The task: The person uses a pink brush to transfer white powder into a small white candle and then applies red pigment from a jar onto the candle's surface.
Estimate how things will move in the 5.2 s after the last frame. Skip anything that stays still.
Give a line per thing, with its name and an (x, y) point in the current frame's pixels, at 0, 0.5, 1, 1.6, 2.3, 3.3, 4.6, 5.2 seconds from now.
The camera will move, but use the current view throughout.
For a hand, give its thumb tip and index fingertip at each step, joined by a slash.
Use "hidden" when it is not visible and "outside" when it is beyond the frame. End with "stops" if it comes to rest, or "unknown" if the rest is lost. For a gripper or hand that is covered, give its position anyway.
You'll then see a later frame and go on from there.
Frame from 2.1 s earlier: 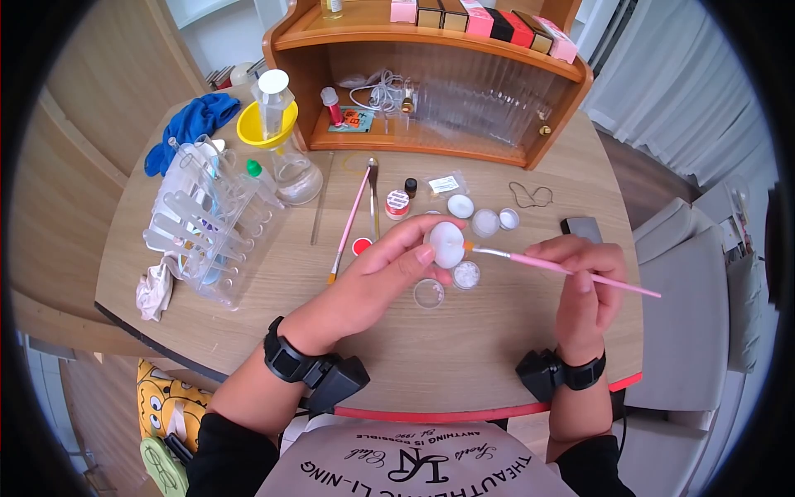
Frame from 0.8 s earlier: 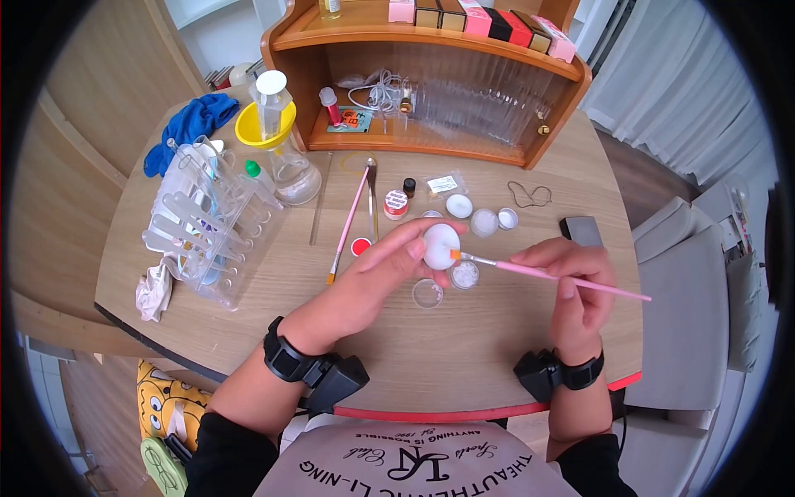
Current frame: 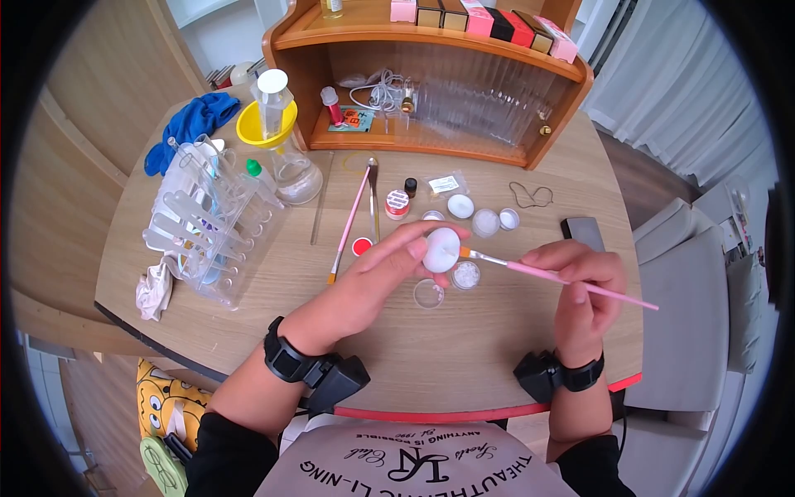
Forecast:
small white tealight candle: (441, 250) (439, 249) (362, 186) (351, 181) (339, 174) hidden (394, 211) (418, 231)
pink paintbrush with orange bristles: (559, 278) (558, 281) (524, 246) (477, 250) (431, 268) (422, 275) (536, 217) (535, 284)
left hand: (422, 238)/(460, 234) (423, 237)/(460, 235) (338, 181)/(385, 170) (317, 176)/(366, 159) (306, 173)/(353, 154) unknown
right hand: (573, 280)/(564, 271) (560, 281)/(552, 274) (527, 252)/(528, 242) (478, 259)/(470, 246) (430, 278)/(434, 271) (421, 283)/(428, 277) (570, 218)/(561, 222) (556, 303)/(556, 293)

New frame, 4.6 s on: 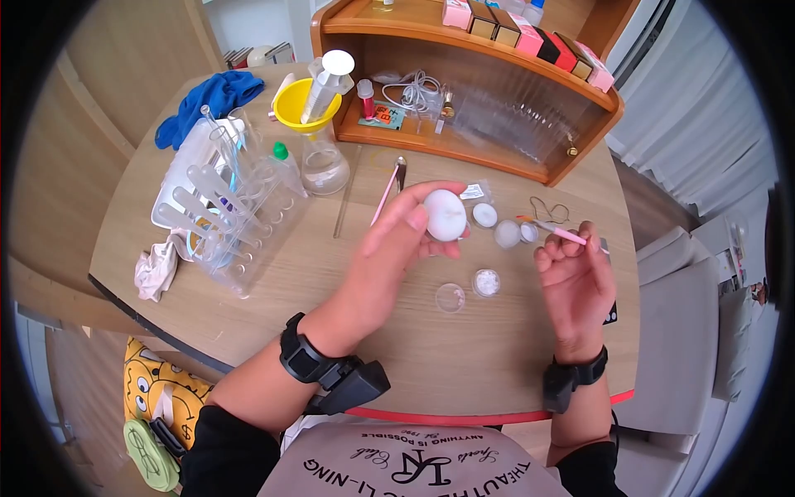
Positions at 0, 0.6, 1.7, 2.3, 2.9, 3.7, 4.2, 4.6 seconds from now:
small white tealight candle: (445, 215) (464, 237) (471, 244) stops
pink paintbrush with orange bristles: (565, 235) (570, 297) (568, 298) (570, 294) (569, 294) (573, 302) (572, 295) (571, 304)
left hand: (418, 198)/(457, 192) (447, 222)/(479, 214) (459, 234)/(483, 226) (461, 234)/(484, 226) (475, 251)/(489, 228) (460, 236)/(482, 228) stops
right hand: (596, 239)/(588, 242) (587, 315)/(586, 306) (577, 311)/(579, 304) stops

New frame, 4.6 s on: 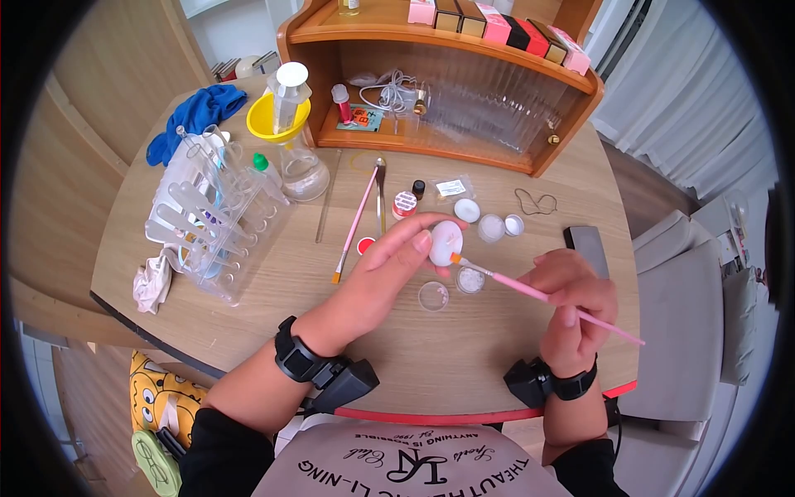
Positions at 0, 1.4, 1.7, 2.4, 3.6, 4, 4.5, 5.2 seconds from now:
small white tealight candle: (445, 244) (454, 247) (451, 243) (459, 247) (460, 248) (453, 244) (460, 246) (454, 238)
left hand: (426, 235)/(456, 224) (454, 280)/(455, 217) (453, 277)/(454, 214) (453, 276)/(460, 217) (452, 277)/(459, 220) (450, 276)/(453, 218) (452, 271)/(461, 215) (447, 253)/(459, 208)
right hand: (557, 302)/(553, 296) (563, 293)/(558, 285) (565, 298)/(559, 291) (571, 297)/(567, 288) (564, 303)/(562, 293) (563, 303)/(560, 297) (569, 298)/(566, 289) (562, 298)/(562, 288)

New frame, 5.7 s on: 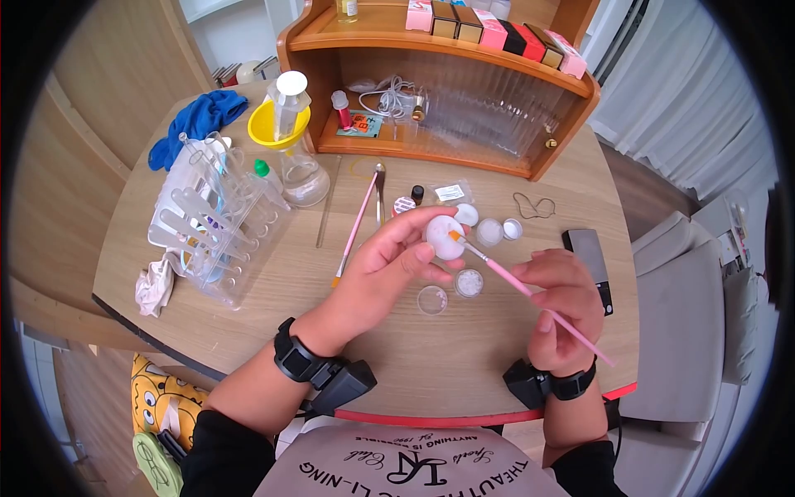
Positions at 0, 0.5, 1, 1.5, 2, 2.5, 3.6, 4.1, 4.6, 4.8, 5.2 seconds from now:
small white tealight candle: (445, 237) (445, 237) (447, 242) (363, 173) (352, 177) (357, 177) hidden (366, 183) (368, 178) (386, 188) (426, 225)
pink paintbrush with orange bristles: (532, 296) (542, 300) (538, 292) (517, 269) (429, 281) (424, 268) (422, 270) (424, 269) (508, 200) (522, 201) (532, 261)
left hand: (434, 246)/(451, 209) (433, 247)/(450, 209) (433, 246)/(453, 214) (363, 187)/(365, 152) (358, 188)/(357, 162) (363, 191)/(358, 160) unknown
right hand: (535, 308)/(536, 298) (545, 312)/(547, 300) (545, 301)/(543, 292) (523, 281)/(522, 276) (440, 292)/(431, 284) (438, 273)/(433, 267) (437, 277)/(431, 268) (438, 276)/(432, 267) (551, 201)/(531, 205) (572, 204)/(548, 206) (559, 293)/(557, 277)

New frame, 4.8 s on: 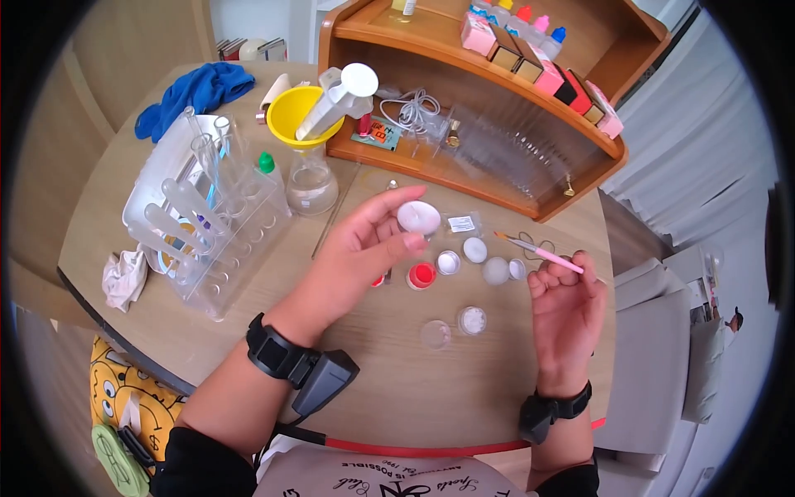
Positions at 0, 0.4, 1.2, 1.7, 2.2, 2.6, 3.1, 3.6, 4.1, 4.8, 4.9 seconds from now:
small white tealight candle: (419, 219) (461, 269) (469, 278) (470, 283) (473, 286) (474, 288) stops
pink paintbrush with orange bristles: (550, 256) (563, 321) (558, 334) (553, 334) (553, 330) (555, 334) (560, 338) (565, 343) (557, 339) (563, 341) (556, 337)
left hand: (418, 243)/(422, 196) (454, 304)/(464, 244) (461, 313)/(476, 247) (461, 315)/(476, 253) (462, 318)/(479, 259) (466, 320)/(482, 260) stops
right hand: (596, 266)/(576, 265) (584, 354)/(580, 337) (575, 356)/(570, 341) (574, 358)/(566, 343) (575, 350)/(568, 336) (574, 354)/(569, 341) (580, 359)/(573, 344) (583, 357)/(574, 346) (575, 357)/(568, 344) (581, 359)/(574, 343) (575, 355)/(569, 339)

